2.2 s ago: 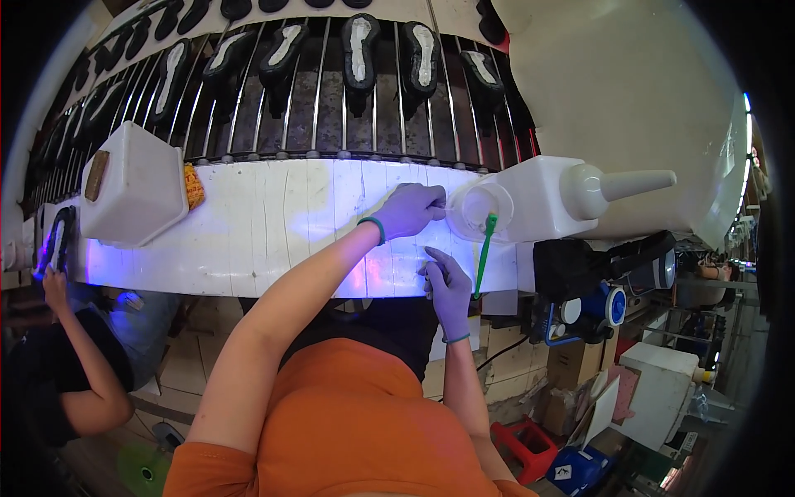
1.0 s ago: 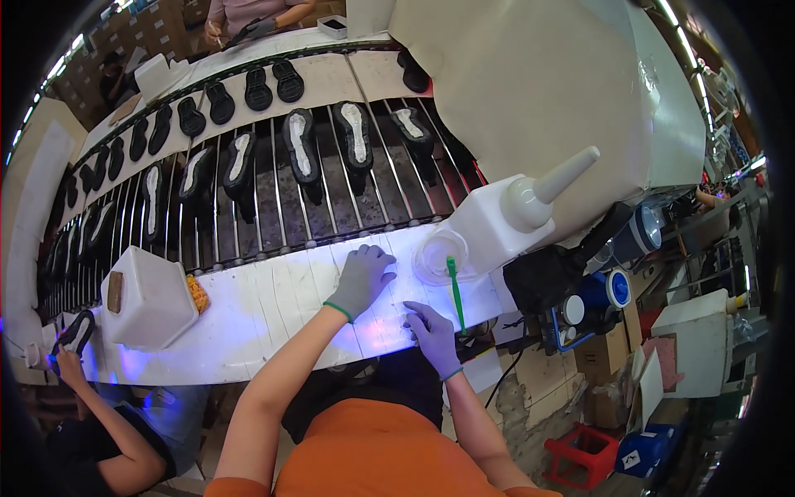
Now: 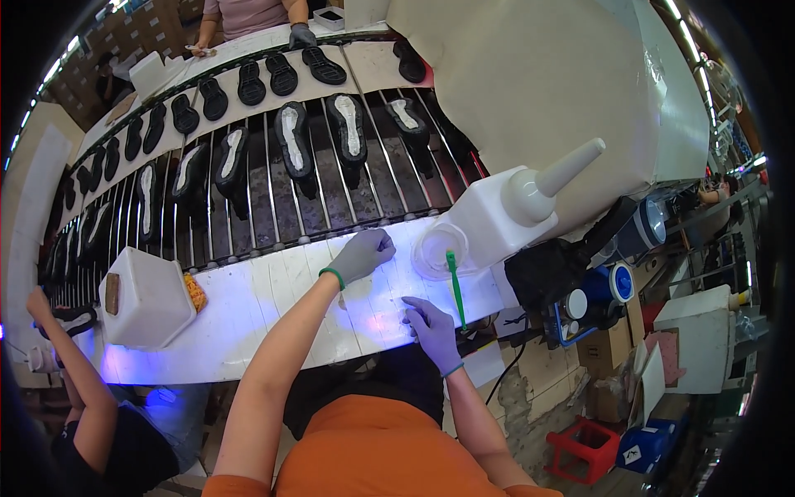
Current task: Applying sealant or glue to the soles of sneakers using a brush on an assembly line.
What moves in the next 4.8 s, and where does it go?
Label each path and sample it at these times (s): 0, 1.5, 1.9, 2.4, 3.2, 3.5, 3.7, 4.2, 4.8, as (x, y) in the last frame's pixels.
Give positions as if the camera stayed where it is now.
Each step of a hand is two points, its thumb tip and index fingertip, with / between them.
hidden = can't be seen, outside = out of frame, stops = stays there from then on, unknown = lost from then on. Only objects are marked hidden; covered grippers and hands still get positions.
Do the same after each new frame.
left hand: (394, 251)/(383, 251) (399, 257)/(398, 253) (399, 261)/(393, 258) (398, 257)/(391, 258) (394, 267)/(402, 227) (401, 261)/(416, 237) (397, 262)/(404, 243) (389, 258)/(387, 244) (335, 259)/(335, 245)

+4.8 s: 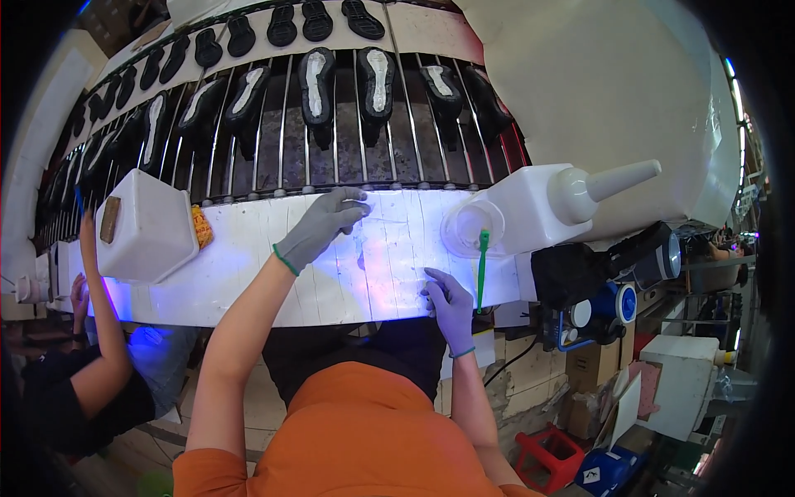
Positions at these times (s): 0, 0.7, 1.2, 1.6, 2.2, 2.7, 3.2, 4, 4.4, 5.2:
left hand: (365, 214)/(365, 200) (299, 220)/(304, 212) (289, 206)/(304, 198) (405, 221)/(400, 212) (381, 214)/(371, 210) (298, 192)/(291, 193) (384, 216)/(387, 195) (412, 264)/(408, 259) (411, 268)/(407, 264) (431, 254)/(428, 240)
right hand: (431, 286)/(429, 269) (431, 285)/(427, 271) (431, 287)/(429, 270) (431, 286)/(428, 270) (432, 287)/(429, 271) (433, 285)/(429, 271) (433, 286)/(430, 271) (438, 283)/(434, 269) (441, 281)/(436, 268) (473, 301)/(469, 290)

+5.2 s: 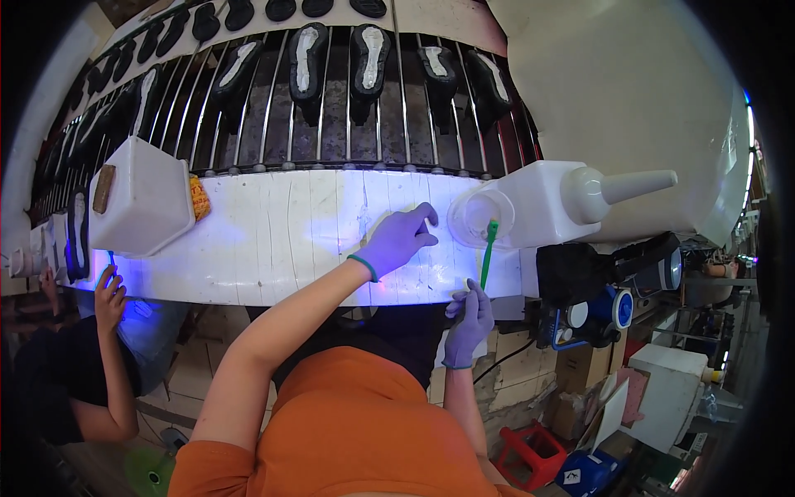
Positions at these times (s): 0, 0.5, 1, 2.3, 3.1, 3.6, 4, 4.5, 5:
left hand: (435, 240)/(432, 226) (438, 228)/(442, 200) (440, 217)/(433, 210) (429, 207)/(423, 195) (444, 225)/(437, 222) (421, 218)/(413, 213) (436, 227)/(434, 220) (438, 226)/(439, 222) (433, 234)/(429, 226)
right hand: (473, 292)/(470, 280) (543, 213)/(552, 189) stops

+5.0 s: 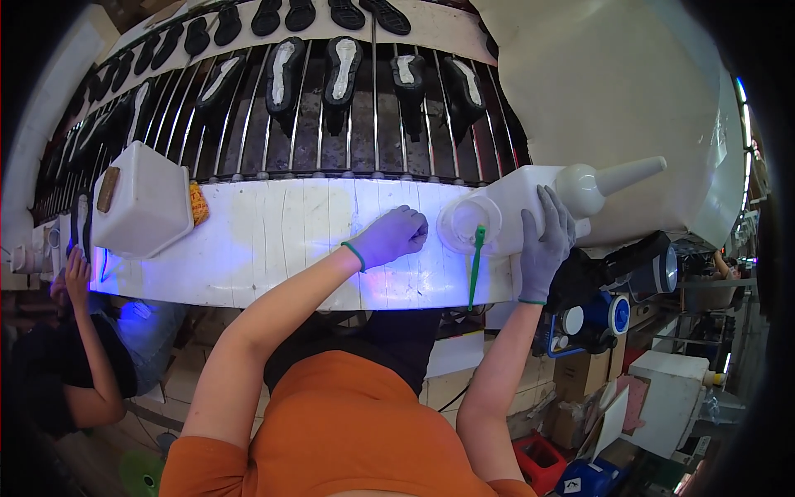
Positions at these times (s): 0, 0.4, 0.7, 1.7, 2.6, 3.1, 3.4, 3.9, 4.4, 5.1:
left hand: (423, 240)/(419, 233) (420, 242)/(418, 233) (426, 237)/(426, 231) (414, 220)/(412, 217) (412, 244)/(412, 237) (436, 260)/(434, 253) (430, 264)/(430, 261) (432, 266)/(432, 261) (436, 260)/(437, 256) (433, 255)/(431, 246)

